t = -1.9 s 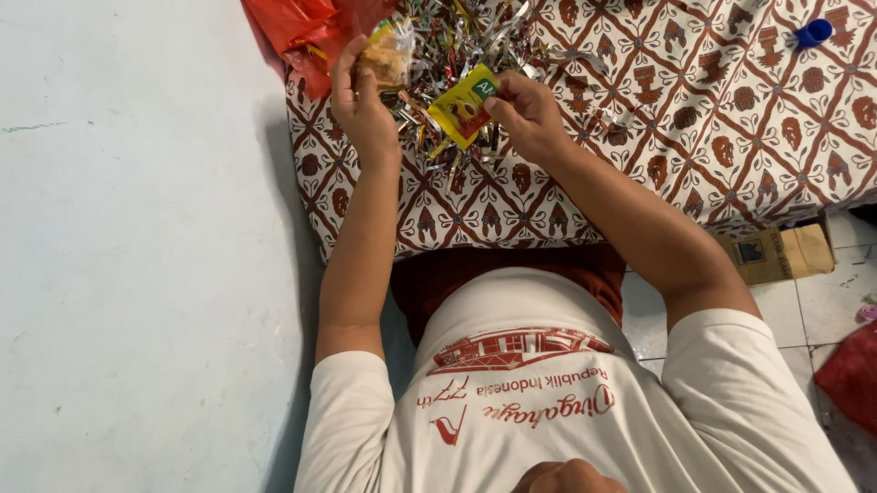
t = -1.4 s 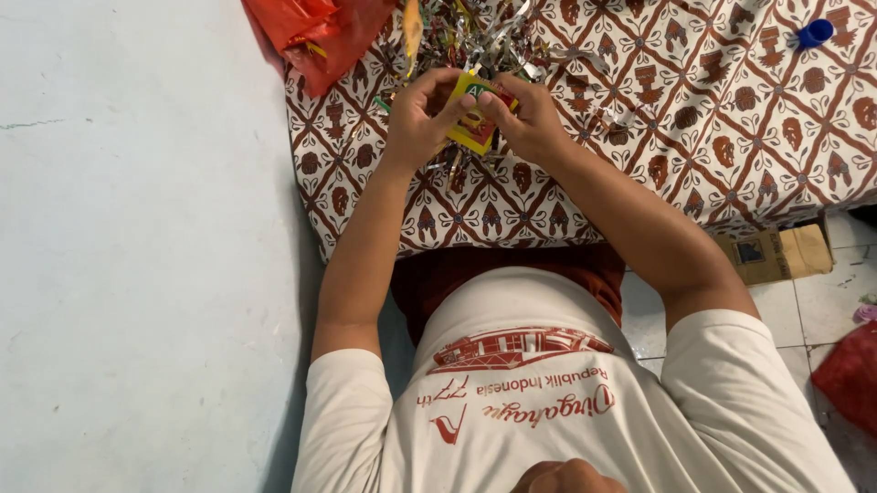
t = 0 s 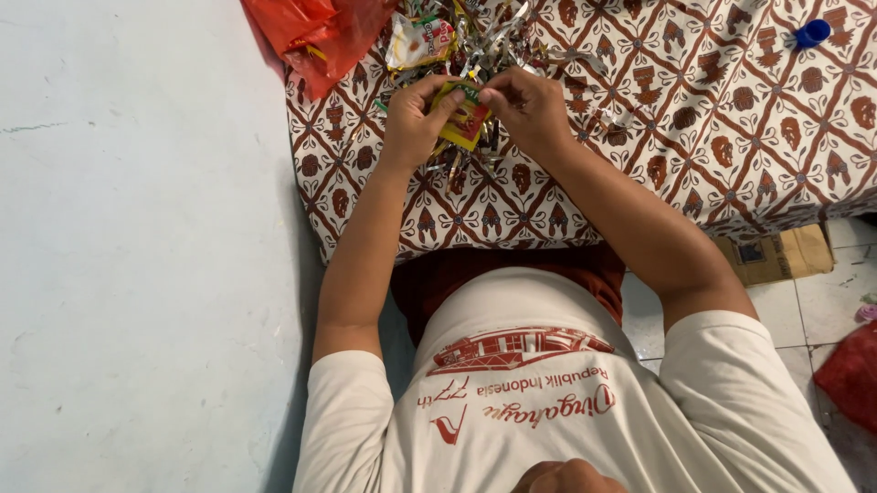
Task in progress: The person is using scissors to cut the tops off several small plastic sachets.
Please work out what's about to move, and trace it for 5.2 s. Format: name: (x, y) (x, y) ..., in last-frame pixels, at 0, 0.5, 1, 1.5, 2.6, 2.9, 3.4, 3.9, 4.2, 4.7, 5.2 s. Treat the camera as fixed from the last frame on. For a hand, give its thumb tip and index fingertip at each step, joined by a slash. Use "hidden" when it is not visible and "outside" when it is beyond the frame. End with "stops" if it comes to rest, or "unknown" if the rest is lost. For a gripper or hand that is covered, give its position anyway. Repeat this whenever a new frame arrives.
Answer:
yellow AMH sachet: (463, 115) (458, 110) (457, 102) (445, 85) (448, 82) (466, 96) (464, 96) (439, 78) (413, 60) (414, 60) (420, 62)
black-handled scissors: hidden hidden hidden (502, 98) (493, 71) (500, 68) (516, 62) (513, 66) (482, 112) (468, 134) (470, 124)
left hand: (460, 95)/(464, 92) (451, 92)/(458, 79) (454, 86)/(463, 92) (429, 77)/(438, 71) (434, 76)/(444, 74) (451, 85)/(462, 80) (451, 86)/(462, 82) (425, 70)/(432, 64) (395, 60)/(404, 61) (399, 65)/(406, 67) (417, 73)/(424, 66)
right hand: (487, 94)/(490, 99) (483, 103)/(486, 99) (495, 81)/(505, 86) (497, 119)/(511, 87) (488, 101)/(497, 79) (486, 96)/(499, 70) (489, 95)/(496, 78) (488, 94)/(491, 94) (470, 138)/(467, 136) (459, 171)/(466, 159) (459, 163)/(466, 153)

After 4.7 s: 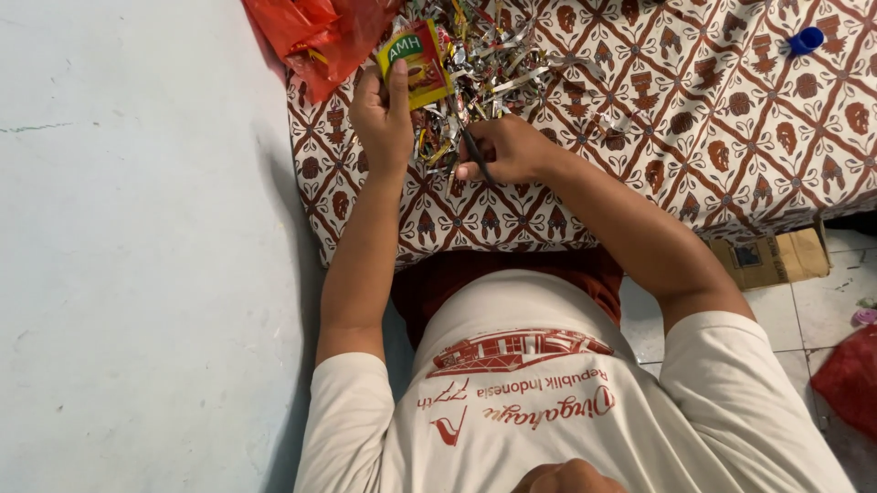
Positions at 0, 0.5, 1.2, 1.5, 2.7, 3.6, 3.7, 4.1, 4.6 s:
yellow AMH sachet: (415, 64) (421, 66) (418, 75) (414, 71) (422, 73) (435, 83) (436, 84) (442, 88) (439, 91)
black-handled scissors: (469, 137) (470, 127) (471, 132) (473, 133) (476, 129) (477, 124) stops
left hand: (401, 69)/(407, 71) (418, 76)/(425, 70) (432, 85)/(435, 87) (430, 81)/(432, 81) (437, 81)/(442, 87) (453, 92)/(455, 101) (454, 92)/(456, 104) (459, 98)/(461, 103) (459, 94)/(456, 113)
right hand: (459, 174)/(466, 162) (459, 166)/(467, 156) (462, 175)/(476, 158) (462, 174)/(476, 158) (463, 168)/(482, 156) (462, 159)/(480, 152) stops

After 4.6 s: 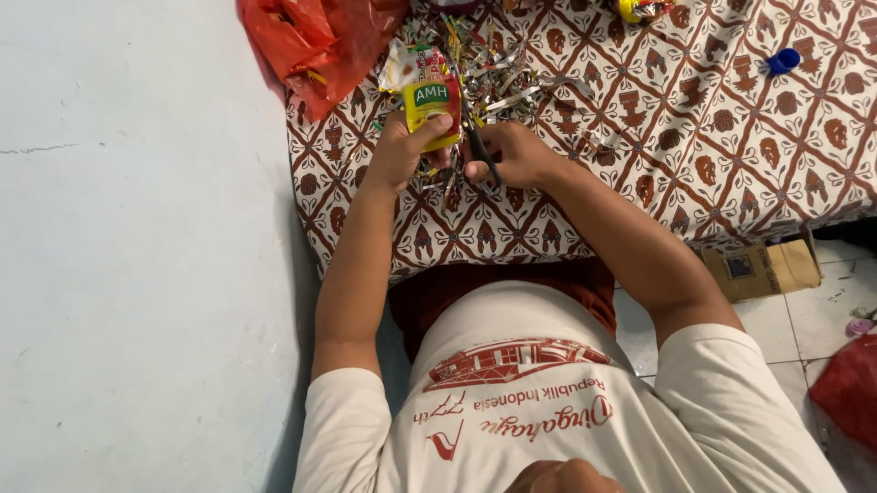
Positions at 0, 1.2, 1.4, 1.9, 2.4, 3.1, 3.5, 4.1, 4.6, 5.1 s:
yellow AMH sachet: (433, 111) (435, 116) (437, 117) (442, 121) (437, 118) (439, 120) (419, 97) (418, 95) (415, 94) (429, 103)
left hand: (452, 114)/(450, 132) (453, 121)/(453, 131) (454, 122)/(454, 132) (459, 129)/(458, 139) (451, 123)/(452, 136) (454, 129)/(450, 141) (438, 100)/(437, 118) (430, 99)/(431, 113) (440, 103)/(439, 121) (452, 113)/(445, 142)

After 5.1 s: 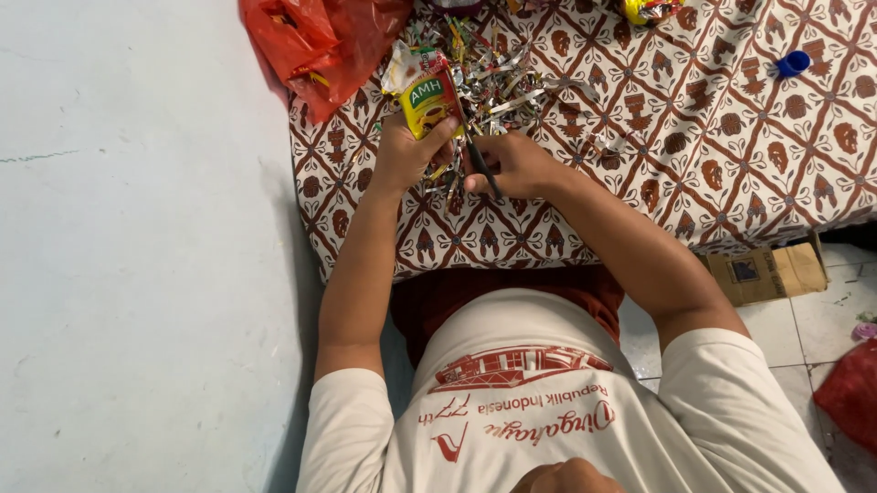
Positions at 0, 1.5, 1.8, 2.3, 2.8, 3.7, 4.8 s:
yellow AMH sachet: (432, 107) (434, 108) (448, 124) (439, 115) (443, 119) (420, 92) (423, 100)
left hand: (454, 116)/(447, 146) (455, 121)/(448, 154) (459, 138)/(453, 157) (451, 128)/(447, 146) (454, 135)/(450, 147) (445, 110)/(445, 115) (453, 119)/(445, 148)

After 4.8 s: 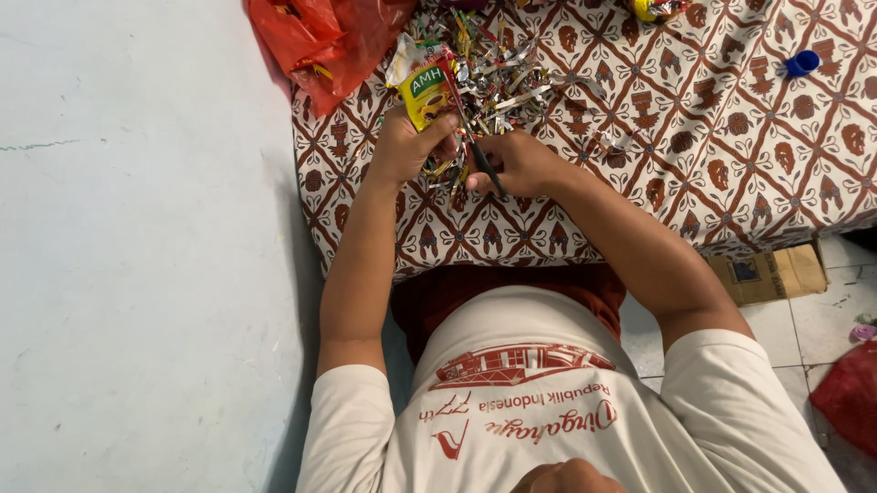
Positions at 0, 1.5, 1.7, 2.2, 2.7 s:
yellow AMH sachet: (429, 93) (421, 87) (426, 87) (426, 88) (444, 106)
left hand: (458, 113)/(450, 142) (449, 105)/(447, 114) (453, 108)/(448, 120) (454, 110)/(449, 133) (472, 130)/(459, 153)

